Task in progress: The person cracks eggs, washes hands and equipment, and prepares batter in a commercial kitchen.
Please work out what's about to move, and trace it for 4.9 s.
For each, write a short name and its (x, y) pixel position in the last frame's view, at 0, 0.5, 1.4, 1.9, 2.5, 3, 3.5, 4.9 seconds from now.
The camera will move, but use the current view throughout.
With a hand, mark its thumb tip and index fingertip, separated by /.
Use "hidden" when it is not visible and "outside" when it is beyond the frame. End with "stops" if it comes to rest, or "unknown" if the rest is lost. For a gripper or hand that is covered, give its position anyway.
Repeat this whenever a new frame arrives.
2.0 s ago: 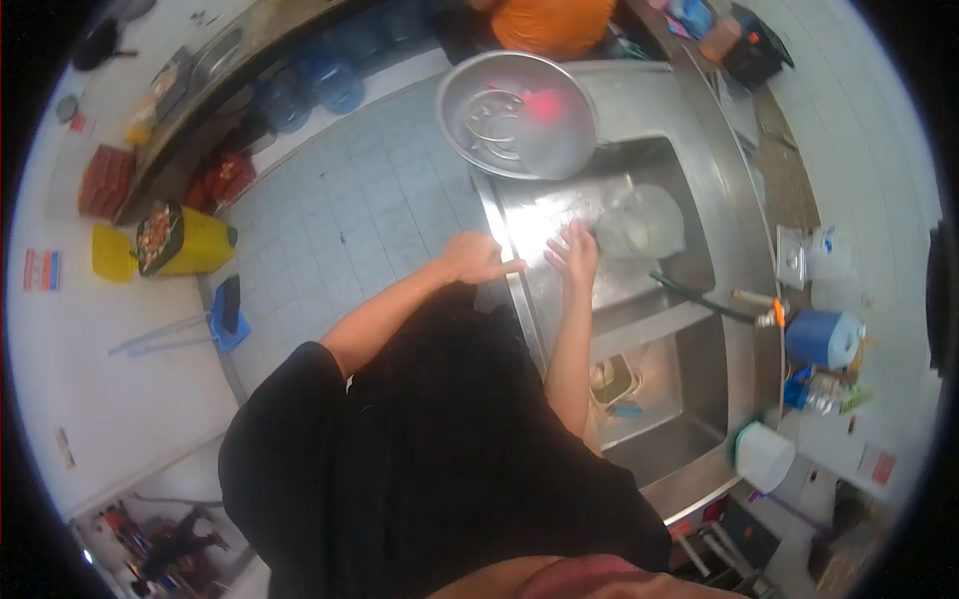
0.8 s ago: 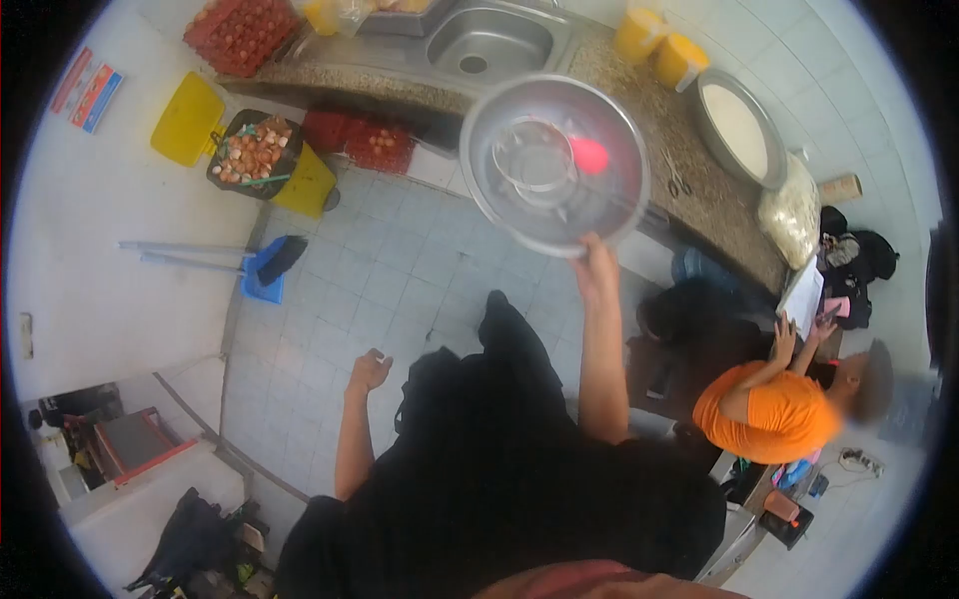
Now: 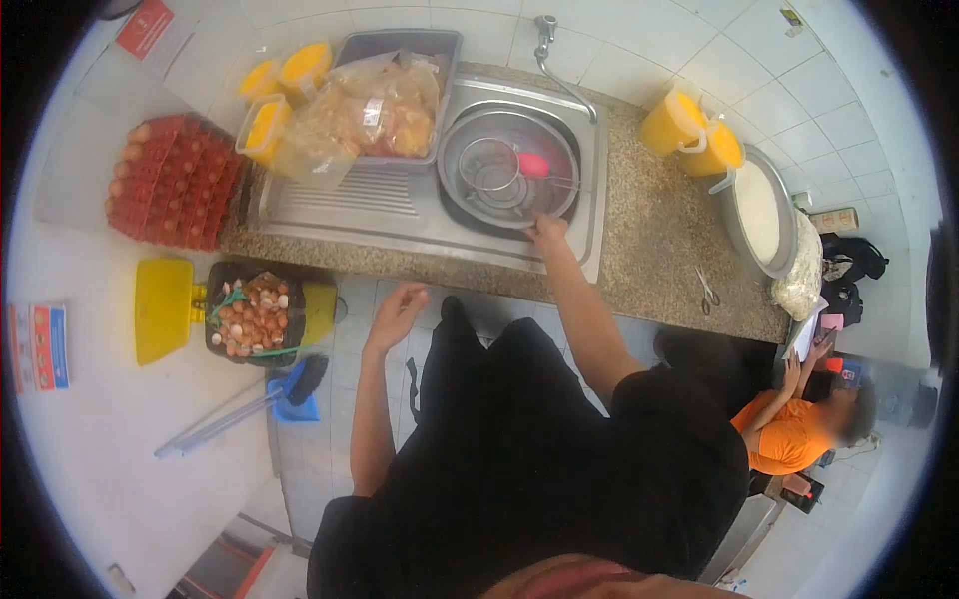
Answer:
pink plastic rice paddle: (530, 165) (536, 146) (528, 171) (459, 198) (398, 307) (408, 361) (572, 457) outside
chrome swivel faucet with lever: (554, 75) (556, 75) (538, 70) (535, 75) (535, 89) (544, 89) hidden hidden
left hand: (424, 296)/(425, 290) (485, 213)/(479, 217) (521, 177)/(511, 163) (459, 228)/(457, 229) (416, 325)/(420, 324) (422, 380)/(430, 379) (550, 463)/(538, 479) outside
right hand: (534, 211)/(538, 209) (588, 122)/(606, 113) (549, 167)/(549, 169) (539, 43)/(534, 36) (534, 18)/(536, 10) (618, 53)/(624, 55) (564, 463)/(540, 454) outside

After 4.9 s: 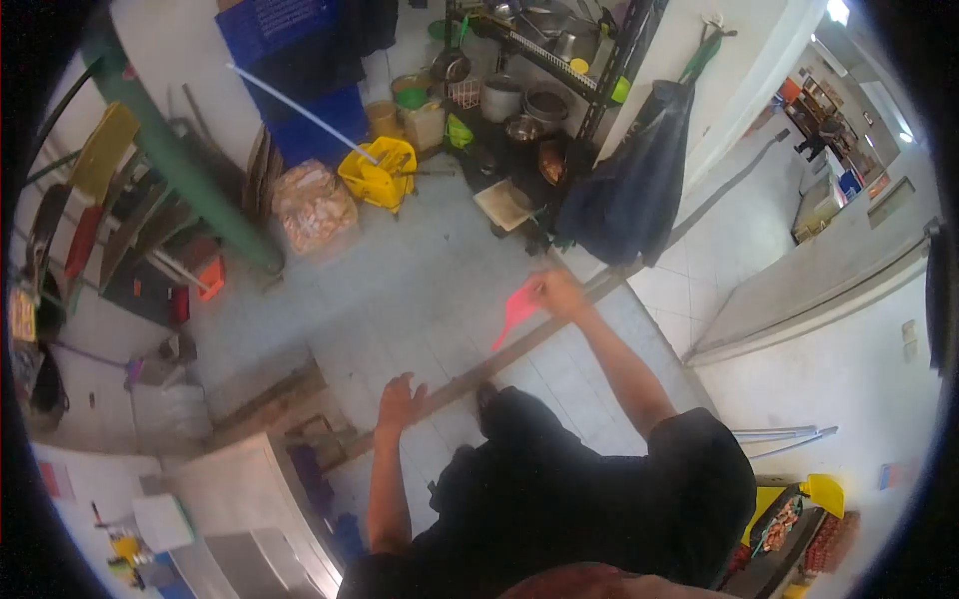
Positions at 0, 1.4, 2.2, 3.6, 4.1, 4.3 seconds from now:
pink plastic rice paddle: (517, 310) (605, 2) hidden hidden hidden hidden
left hand: (424, 387)/(411, 377) (402, 150)/(404, 152) (463, 184)/(460, 184) (705, 503)/(702, 497) (703, 515)/(702, 510) (732, 554)/(730, 550)
right hand: (531, 295)/(530, 287) outside (546, 202)/(554, 207) (595, 556)/(590, 553) outside outside

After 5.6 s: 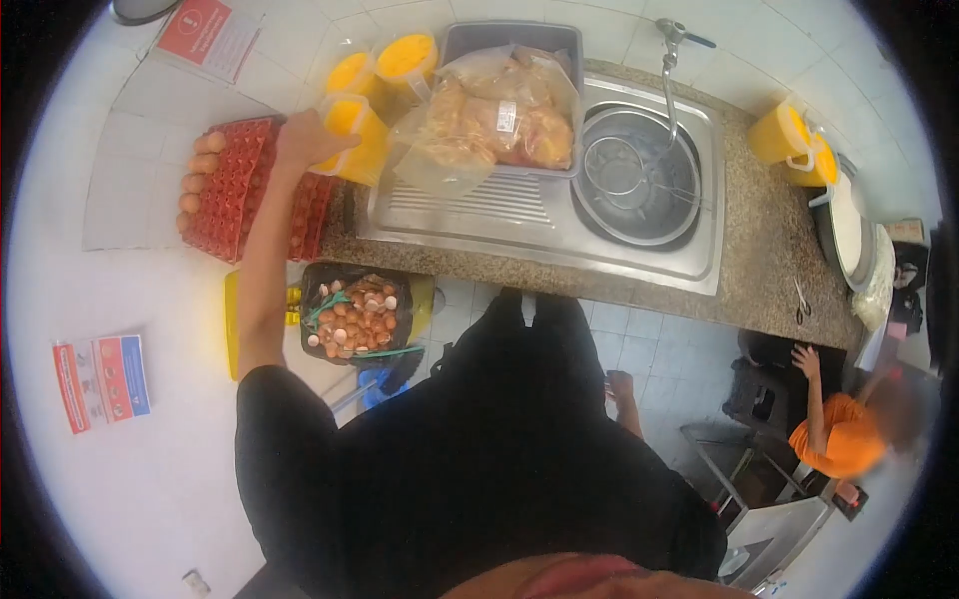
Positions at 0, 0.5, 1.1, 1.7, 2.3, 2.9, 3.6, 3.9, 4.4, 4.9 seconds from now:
square plastic container of cracked eggs: (352, 139) (402, 192) (773, 234) (809, 211) stops
clear pitcher of cracked eggs: (406, 66) (406, 66) (406, 66) (406, 66) (406, 66) (408, 62) (411, 66) (407, 79) (389, 112) (340, 183)
left hand: (352, 139)/(314, 128) (408, 210)/(407, 139) (800, 265)/(811, 226) (823, 224)/(835, 208) (821, 264)/(828, 239) (408, 69)/(417, 77) (404, 74)/(417, 82) (392, 91)/(401, 98) (371, 135)/(381, 141) (318, 212)/(333, 219)
right hand: (608, 371)/(606, 371) (628, 377)/(625, 378) (674, 417)/(667, 417) (660, 436)/(653, 434) (677, 397)/(672, 394) (633, 348)/(634, 356) (604, 285)/(613, 281) (602, 295)/(610, 294) (600, 298)/(607, 294) (613, 308)/(619, 304)

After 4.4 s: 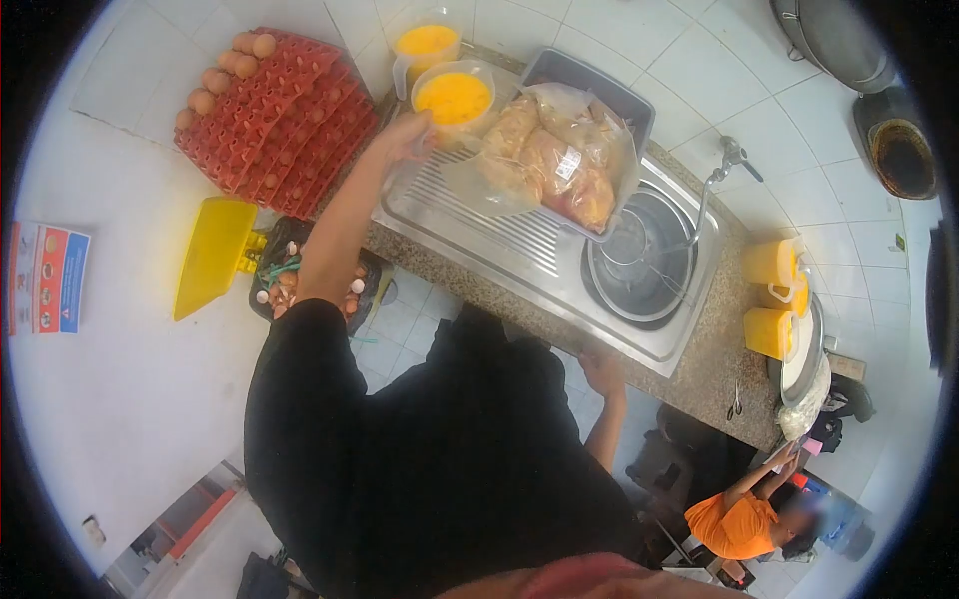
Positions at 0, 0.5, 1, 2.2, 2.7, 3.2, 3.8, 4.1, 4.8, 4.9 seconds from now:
clear pitcher of cracked eggs: (453, 102) (383, 154) (431, 289) (749, 306) (754, 309) stops
clear pitcher of cracked eggs: (427, 48) (427, 48) (427, 48) (427, 48) (427, 48) (427, 48) (430, 58) (423, 56) (411, 100) (397, 118)
left hand: (432, 119)/(437, 128) (353, 178)/(361, 190) (396, 325)/(401, 326) (749, 327)/(742, 332) (761, 327)/(752, 334) (743, 341)/(730, 332) (414, 65)/(412, 79) (406, 53)/(402, 70) (378, 102)/(384, 103) (368, 130)/(373, 126)
right hand: (583, 357)/(588, 353) (588, 366)/(592, 363) (609, 395)/(611, 390) (587, 475)/(583, 474) (598, 480)/(594, 478) (598, 469)/(594, 467) (601, 426)/(597, 422) (583, 411)/(580, 411) (566, 424)/(564, 425) (570, 421)/(565, 421)

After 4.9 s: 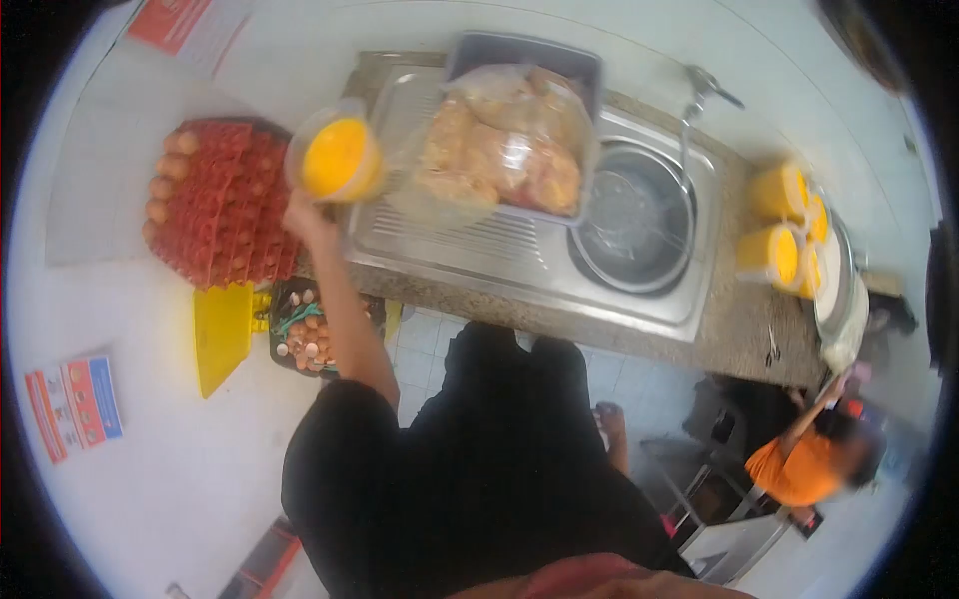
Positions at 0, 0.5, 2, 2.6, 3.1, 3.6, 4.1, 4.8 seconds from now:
clear pitcher of cracked eggs: (339, 157) (388, 357) (799, 338) (794, 322) stops
left hand: (303, 188)/(307, 182) (368, 413)/(360, 391) (782, 313)/(772, 314) (557, 338)/(551, 339) (462, 423)/(461, 421) (448, 387)/(450, 385) (473, 396)/(474, 395) (478, 400)/(483, 400)
right hand: (599, 405)/(594, 406) (638, 405)/(634, 404) (581, 483)/(574, 479) (729, 270)/(726, 260) (696, 97)/(720, 85) (696, 103)/(718, 86) (688, 101)/(716, 73) (690, 104)/(717, 75)

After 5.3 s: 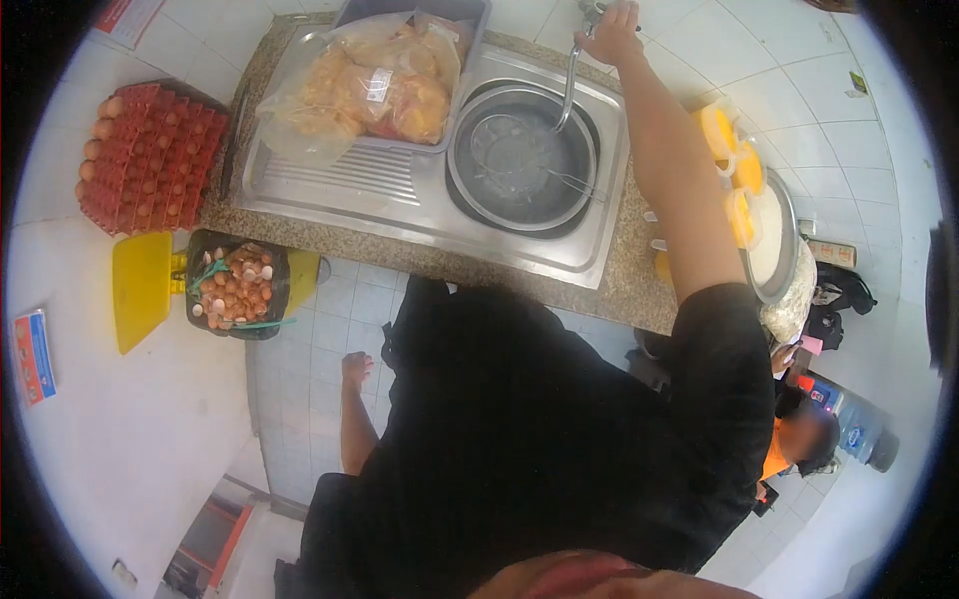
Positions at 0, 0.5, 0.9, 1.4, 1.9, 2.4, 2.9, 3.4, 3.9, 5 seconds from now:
large steel bowl with wire strainer: (521, 157) (521, 157) (521, 157) (521, 157) (521, 157) (521, 157) (521, 158) (516, 163) (530, 173) (308, 456)
chrome swivel faucet with lever: (572, 64) (573, 66) (574, 66) (576, 71) (580, 62) (547, 47) (547, 50) (547, 50) (547, 50) hidden
left hand: (363, 353)/(367, 354) (354, 347)/(359, 349) (356, 336)/(360, 338) (357, 326)/(360, 328) (371, 281)/(370, 284) (418, 246)/(416, 246) (471, 197)/(460, 202) (467, 179)/(448, 184) (466, 190)/(456, 201) (292, 523)/(293, 519)
right hand: (577, 31)/(617, 4) (582, 32)/(614, 10) (590, 28)/(619, 5) (569, 30)/(600, 6) (606, 105)/(591, 114) (490, 54)/(487, 61) (560, 112)/(571, 108) (571, 116)/(583, 124) (596, 118)/(610, 134) (278, 441)/(306, 423)

